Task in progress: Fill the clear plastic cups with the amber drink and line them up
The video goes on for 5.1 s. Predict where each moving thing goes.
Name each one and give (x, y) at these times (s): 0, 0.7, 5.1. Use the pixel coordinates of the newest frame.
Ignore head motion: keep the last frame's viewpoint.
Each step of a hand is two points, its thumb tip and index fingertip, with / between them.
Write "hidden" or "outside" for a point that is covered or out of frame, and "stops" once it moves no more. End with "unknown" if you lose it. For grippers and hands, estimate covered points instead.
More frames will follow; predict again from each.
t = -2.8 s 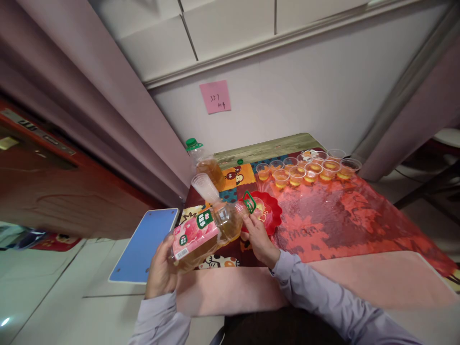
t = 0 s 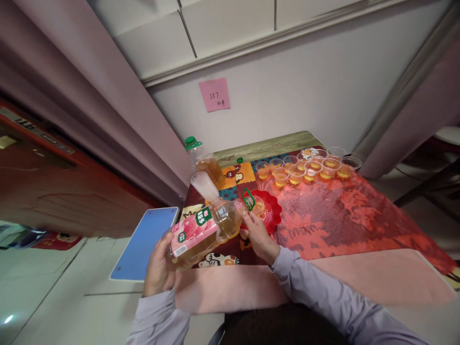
clear plastic cup: (257, 206) (257, 206) (259, 177)
left hand: (177, 231)/(178, 228) (176, 232)/(179, 227) (182, 242)/(186, 230)
right hand: (240, 210)/(236, 211) (240, 211)/(236, 211) (248, 174)/(250, 168)

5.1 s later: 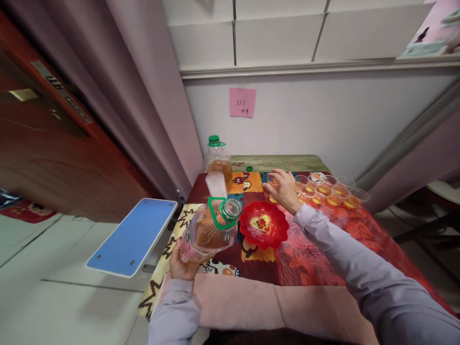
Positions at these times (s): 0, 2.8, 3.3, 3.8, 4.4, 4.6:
right hand: (262, 183)/(265, 178) (232, 240)/(237, 211) (235, 233)/(235, 212) (245, 227)/(238, 216) (249, 227)/(241, 217) (250, 224)/(243, 218)

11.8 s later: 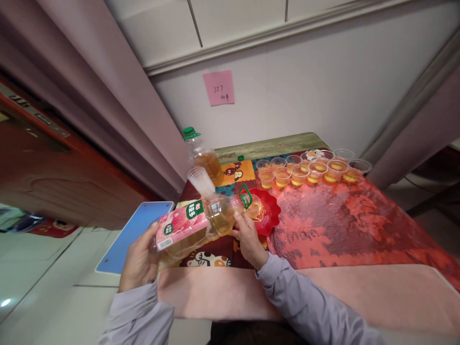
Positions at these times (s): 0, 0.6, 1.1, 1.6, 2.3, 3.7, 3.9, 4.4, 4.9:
large drink bottle with pink label: (201, 222) (201, 222) (202, 222) (202, 222) (204, 221) (192, 225) (191, 224) (188, 223) (187, 223)
clear plastic cup: (254, 205) (254, 205) (254, 205) (254, 205) (254, 205) (253, 208) (252, 207) (259, 199) (318, 190)
left hand: (163, 224)/(165, 219) (164, 224)/(165, 219) (164, 225)/(165, 219) (164, 225)/(165, 220) (171, 228)/(174, 220) (165, 240)/(173, 227) (164, 239)/(175, 227) (162, 238)/(175, 224) (161, 238)/(171, 222)
right hand: (236, 210)/(229, 209) (235, 210)/(230, 207) (236, 210)/(230, 208) (236, 210)/(230, 207) (233, 212)/(231, 203) (246, 214)/(253, 195) (246, 212)/(253, 195) (252, 202)/(262, 189) unknown

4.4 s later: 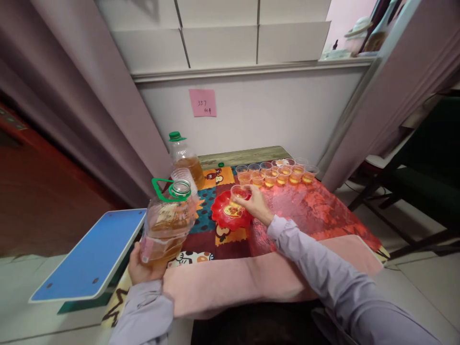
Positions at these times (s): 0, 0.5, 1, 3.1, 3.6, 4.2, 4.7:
large drink bottle with pink label: (168, 225) (167, 226) (165, 227) (179, 226) (177, 227) (176, 229) (172, 228)
clear plastic cup: (239, 196) (283, 189) (319, 183) (316, 185) stops
clear plastic cup: hidden hidden hidden (186, 179) (188, 176) (231, 201) (235, 206)

